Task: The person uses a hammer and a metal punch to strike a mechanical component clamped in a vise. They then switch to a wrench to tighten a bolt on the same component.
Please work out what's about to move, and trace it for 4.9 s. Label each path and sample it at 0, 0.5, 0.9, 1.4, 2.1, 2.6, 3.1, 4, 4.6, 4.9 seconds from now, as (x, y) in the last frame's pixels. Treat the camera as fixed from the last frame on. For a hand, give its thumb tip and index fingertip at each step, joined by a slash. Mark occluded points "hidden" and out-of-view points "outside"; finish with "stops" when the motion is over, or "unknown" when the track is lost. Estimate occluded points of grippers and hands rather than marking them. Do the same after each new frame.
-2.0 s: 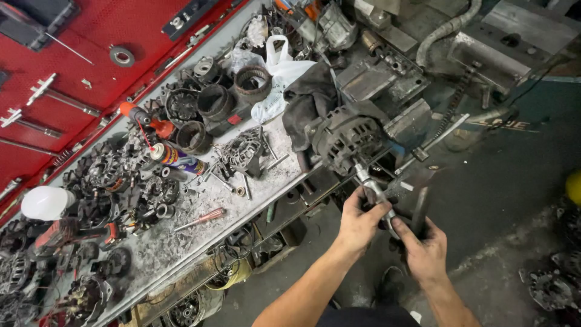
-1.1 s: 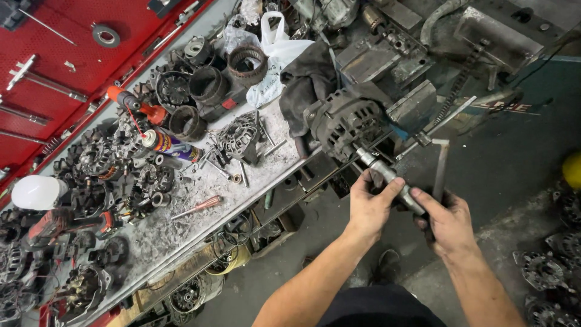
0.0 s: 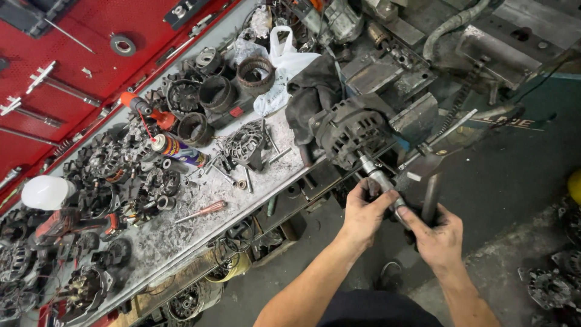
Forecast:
steel hammer with wooden handle: (431, 194) (428, 198) (430, 194) (437, 188) (428, 202) (501, 276) (413, 272) outside (475, 319) (458, 307)
silver metal punch (impact driver): (383, 184) (382, 185) (381, 183) (385, 184) (382, 188) (387, 193) (399, 197) (391, 197) (383, 191) (385, 192)
left hand: (392, 194)/(383, 193) (400, 191)/(380, 199) (401, 189)/(381, 197) (403, 187)/(382, 193) (381, 207)/(377, 195) (386, 199)/(384, 191) (401, 206)/(398, 195) (401, 199)/(394, 192) (396, 193)/(389, 186) (393, 190)/(389, 187)
right hand: (404, 213)/(410, 218) (394, 210)/(410, 223) (396, 208)/(413, 223) (401, 202)/(413, 214) (400, 210)/(408, 218) (475, 281)/(471, 271) (386, 264)/(379, 281) (460, 305)/(445, 294) (443, 293)/(433, 295) (420, 281)/(417, 276)

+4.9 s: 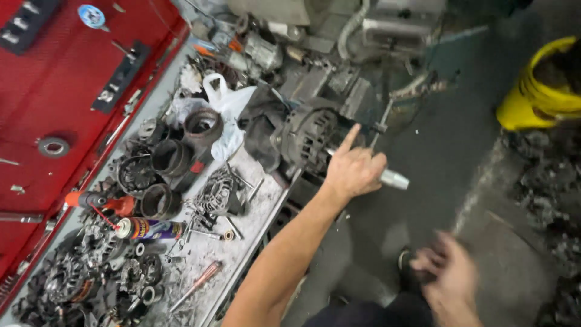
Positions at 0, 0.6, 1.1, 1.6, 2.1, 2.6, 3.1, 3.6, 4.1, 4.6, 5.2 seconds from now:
steel hammer with wooden handle: (490, 245) (412, 226) (475, 200) (416, 179) (390, 206) (394, 198) (422, 168) (405, 181) (420, 178) (538, 272) (425, 267)
silver metal punch (impact driver): (372, 170) (371, 170) (377, 168) (367, 170) (373, 173) (368, 168) (370, 176) (366, 175) (371, 174) (377, 183) (376, 188)
left hand: (378, 165)/(374, 164) (381, 165)/(375, 162) (386, 160)/(381, 160) (359, 176)/(366, 173) (364, 152)/(361, 168) (357, 154)/(371, 164) (350, 165)/(355, 165) (359, 168)/(362, 169) (379, 191)/(380, 178) (384, 191)/(379, 183) (384, 191)/(379, 187)
right hand: (445, 240)/(441, 237) (392, 237)/(391, 242) (455, 193)/(448, 201) (394, 189)/(398, 175) (389, 212)/(389, 184) (394, 201)/(394, 184) (409, 185)/(405, 200) (386, 199)/(392, 187) (391, 195)/(399, 184) (542, 252)/(531, 266) (395, 275)/(396, 280)

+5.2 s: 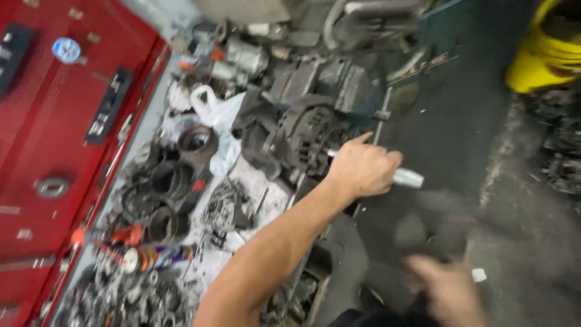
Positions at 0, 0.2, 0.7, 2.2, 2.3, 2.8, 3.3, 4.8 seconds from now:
steel hammer with wooden handle: (449, 250) (557, 274) (490, 245) (542, 276) (432, 235) (539, 257) (443, 223) (413, 176)
left hand: (388, 171)/(382, 167) (385, 173)/(379, 170) (384, 172)/(378, 170) (383, 169)/(376, 171) (383, 167)/(377, 168) (390, 162)/(384, 166) (388, 158)/(381, 163) (358, 154)/(360, 158)
right hand: (416, 264)/(418, 269) (534, 258)/(550, 273) (435, 257)/(438, 262) (486, 254)/(485, 252) (391, 260)/(400, 253) (491, 248)/(484, 243) (402, 237)/(413, 240) (386, 186)/(397, 166)

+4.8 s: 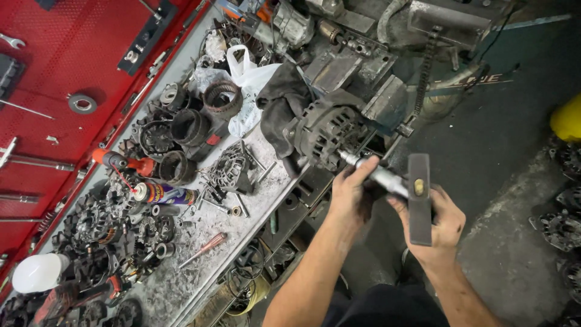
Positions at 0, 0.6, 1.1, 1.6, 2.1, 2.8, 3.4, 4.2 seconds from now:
steel hammer with wooden handle: (420, 200) (405, 201) (426, 186) (412, 180) (403, 172) (374, 194) (384, 220) (398, 199)
silver metal punch (impact driver): (381, 175) (371, 179) (373, 182) (366, 183) (366, 183) (366, 172) (368, 170) (372, 168)
left hand: (373, 160)/(373, 162) (357, 155)/(356, 161) (355, 158)/(348, 170) (356, 154)/(350, 169) (352, 154)/(349, 163) (363, 140)/(365, 154) (359, 140)/(364, 153) (372, 147)/(366, 155)
right hand: (390, 201)/(408, 186) (382, 202)/(398, 194) (379, 197)/(402, 210) (370, 194)/(389, 206) (381, 178)/(385, 192) (378, 204)/(383, 175) (383, 202)/(386, 179) (404, 191)/(406, 187)

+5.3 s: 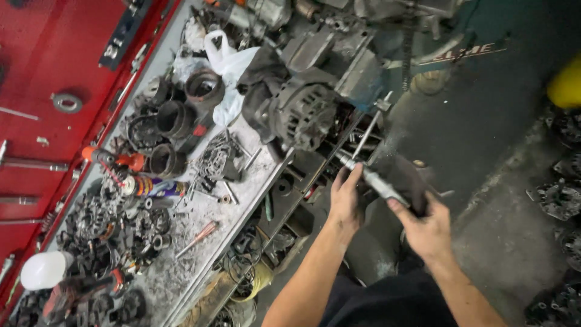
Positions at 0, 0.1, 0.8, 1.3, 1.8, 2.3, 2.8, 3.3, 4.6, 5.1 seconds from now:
steel hammer with wooden handle: (418, 191) (417, 197) (418, 189) (423, 180) (422, 197) (428, 184) (394, 207) (419, 191) (405, 239) (449, 260)
silver metal punch (impact driver): (375, 182) (375, 186) (372, 179) (372, 177) (381, 182) (391, 177) (366, 174) (368, 180) stops
left hand: (360, 160)/(351, 163) (363, 167)/(350, 171) (365, 158)/(338, 162) (360, 158)/(338, 159) (361, 166)/(354, 162) (383, 196)/(364, 179) (376, 200)/(377, 185) (382, 195)/(378, 178) (365, 188)/(366, 180) (366, 184)/(363, 182)
right hand: (387, 204)/(401, 203) (387, 205)/(399, 205) (387, 194)/(393, 196) (390, 187)/(395, 198) (394, 202)/(405, 203) (390, 186)/(403, 186) (386, 204)/(387, 192) (399, 191)/(402, 205) (366, 247)/(363, 246) (405, 262)/(400, 269)

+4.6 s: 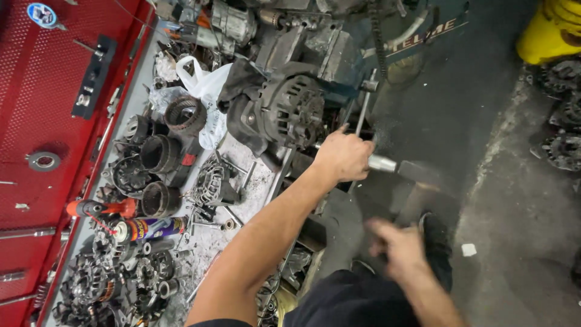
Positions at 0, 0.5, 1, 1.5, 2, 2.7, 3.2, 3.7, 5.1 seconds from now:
steel hammer with wooden handle: (413, 207) (463, 217) (409, 223) (464, 211) (408, 214) (407, 213) (508, 242) (417, 155) (378, 198)
silver metal punch (impact driver): (358, 157) (355, 159) (358, 162) (356, 160) (352, 157) (354, 162) (354, 159) (353, 158) (334, 172)
left hand: (359, 166)/(357, 158) (359, 161)/(355, 160) (364, 161)/(358, 162) (362, 154)/(356, 156) (360, 154)/(353, 154) (362, 153)/(354, 159) (361, 151)/(354, 154) (361, 148)/(356, 153) (344, 170)/(343, 164)
right hand: (376, 226)/(372, 227) (420, 231)/(417, 240) (374, 242)/(373, 252) (421, 229)/(421, 231) (372, 233)/(371, 237) (375, 239)/(380, 241) (456, 223)/(457, 230) (401, 162)/(414, 171) (372, 206)/(363, 192)

